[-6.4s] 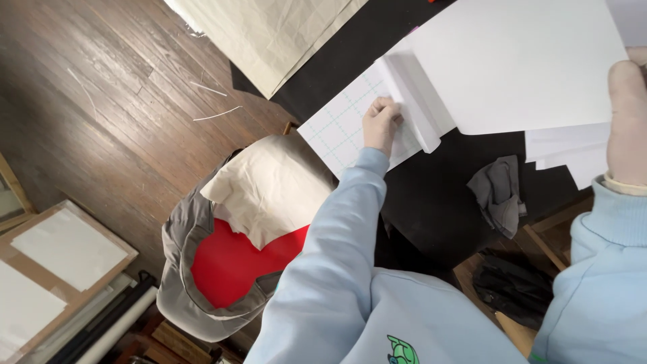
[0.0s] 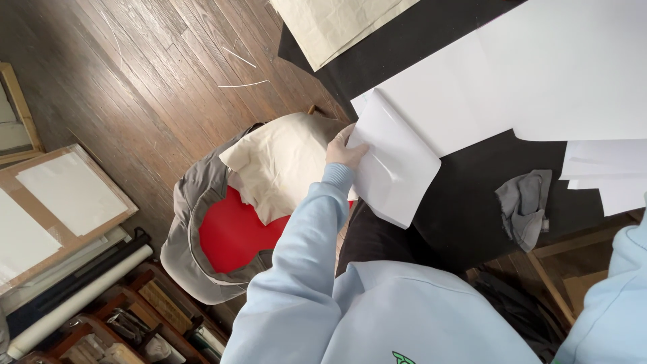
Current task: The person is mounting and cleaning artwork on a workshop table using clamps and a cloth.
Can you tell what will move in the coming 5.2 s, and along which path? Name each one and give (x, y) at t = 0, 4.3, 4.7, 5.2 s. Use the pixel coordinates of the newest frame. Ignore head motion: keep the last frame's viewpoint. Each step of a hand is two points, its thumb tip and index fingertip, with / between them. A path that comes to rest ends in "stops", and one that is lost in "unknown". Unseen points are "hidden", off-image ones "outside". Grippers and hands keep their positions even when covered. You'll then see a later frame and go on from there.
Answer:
glossy translucent white sheet: (394, 160) (359, 218) (299, 226) outside
large white paper sheet: hidden hidden (531, 56) outside
left hand: (367, 148)/(354, 124) (338, 246)/(330, 243) (250, 245)/(250, 229) unknown

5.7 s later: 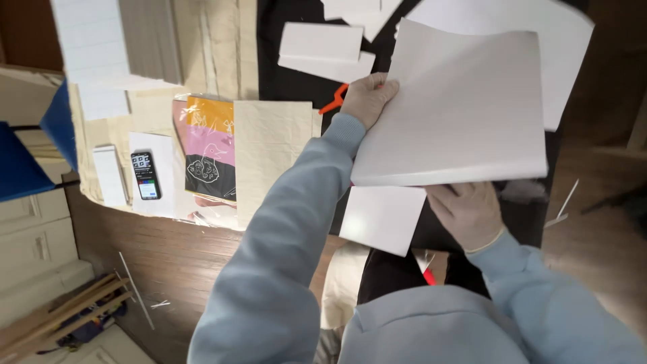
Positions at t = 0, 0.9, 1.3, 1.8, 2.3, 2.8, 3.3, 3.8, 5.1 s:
glossy translucent white sheet: (457, 109) (403, 143) (396, 144) (405, 155) (405, 171) (396, 172) (390, 172) (384, 174) (384, 177)
purple sheet with black design: hidden (373, 178) (373, 178) (368, 178) (364, 178) (356, 165) (354, 153) (352, 149) (349, 155)
dark grey cloth: (524, 190) (524, 190) (524, 190) (524, 190) (524, 190) (490, 166) (441, 132) (419, 142) (388, 137)
left hand: (398, 81)/(395, 81) (368, 125)/(367, 124) (367, 123)/(358, 118) (385, 198)/(390, 202) (379, 207)/(384, 215) (374, 213)/(381, 222) (372, 212)/(383, 224) (373, 213)/(384, 222) (372, 217)/(381, 236)
right hand: (431, 189)/(430, 179) (422, 178)/(421, 172) (424, 186)/(413, 176) (423, 205)/(413, 189) (430, 221)/(427, 203) (499, 171)/(493, 156) (447, 128)/(435, 114) (418, 143)/(409, 129) (382, 139)/(374, 130)

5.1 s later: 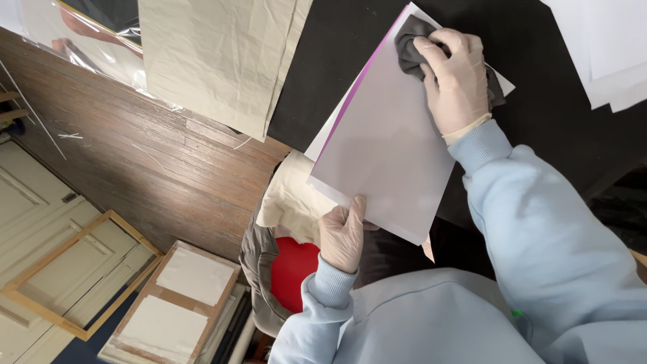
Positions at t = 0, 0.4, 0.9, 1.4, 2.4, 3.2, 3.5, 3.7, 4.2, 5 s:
glossy translucent white sheet: (399, 136) (399, 132) (409, 122) (394, 131) (400, 123) (387, 126) (389, 121) stops
purple sheet with black design: (357, 86) (358, 90) (376, 67) (366, 77) (499, 108) (409, 39) (421, 41) (432, 54) (417, 35) (423, 38)
dark grey cloth: (425, 51) (406, 60) (383, 113) (419, 73) (457, 115) (441, 88) (436, 95) (419, 111) (436, 72) (423, 67)
left hand: (360, 198)/(364, 224) (358, 195)/(364, 219) (355, 190)/(365, 210) (347, 192)/(360, 199) (344, 191)/(360, 196) (336, 192)/(336, 182) (336, 189)/(336, 187) (334, 188)/(331, 184) (336, 184)/(334, 185) (333, 180)/(334, 185)
right hand: (422, 66)/(416, 43) (406, 73)/(396, 49) (385, 124)/(368, 105) (426, 89)/(405, 70) (455, 122)/(441, 105) (445, 100)/(432, 83) (433, 103)/(422, 89) (415, 119)/(405, 106) (442, 91)/(426, 73) (423, 82)/(413, 61)

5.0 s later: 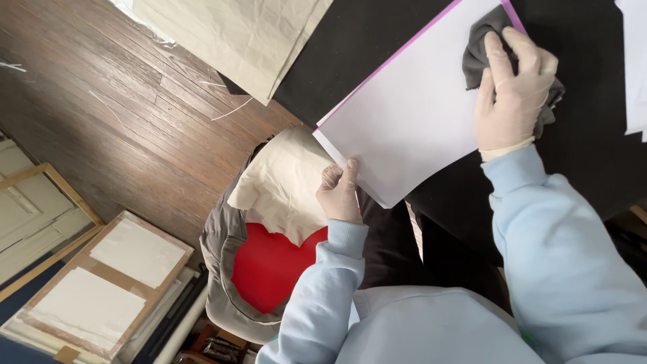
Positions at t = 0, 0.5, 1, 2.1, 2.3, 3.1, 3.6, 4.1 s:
glossy translucent white sheet: (430, 106) (449, 96) (432, 101) (438, 97) (435, 100) (444, 101) (433, 100) (442, 96)
purple sheet with black design: (512, 16) (532, 52) stops
dark grey cloth: (492, 53) (411, 91) (468, 52) (399, 108) (470, 71) (398, 185) (460, 77) (347, 144)
left hand: (352, 161)/(350, 167) (350, 161)/(349, 166) (351, 158)/(350, 164) (350, 159)/(347, 167) (352, 158)/(349, 166) (348, 159)/(344, 166) (351, 159)/(342, 168) (350, 163)/(340, 158)
right hand: (485, 71)/(485, 43) (414, 108)/(399, 79) (473, 81)/(469, 48) (405, 126)/(393, 103) (481, 88)/(472, 64) (393, 201)/(372, 189) (471, 98)/(459, 76) (339, 162)/(321, 145)

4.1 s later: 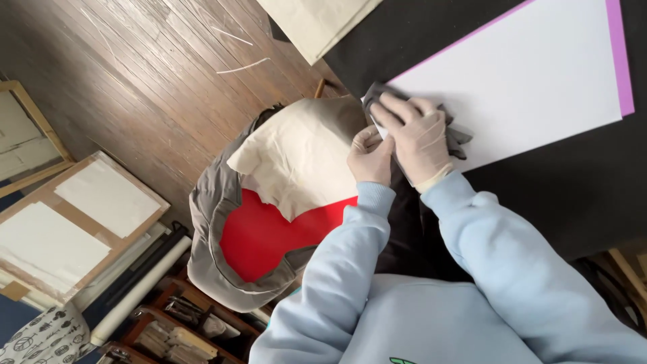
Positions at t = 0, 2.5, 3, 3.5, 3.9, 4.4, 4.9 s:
dark grey cloth: (404, 111) outside outside outside (537, 198) (528, 178) (575, 193)
folded cream paper: (315, 22) outside outside (557, 83) (560, 52) (567, 36) (570, 42)
left hand: (392, 136)/(380, 130) outside outside (409, 58)/(421, 25) (422, 47)/(428, 40) (427, 34)/(432, 19) (445, 36)/outside
right hand: (390, 129)/(376, 106) outside unknown

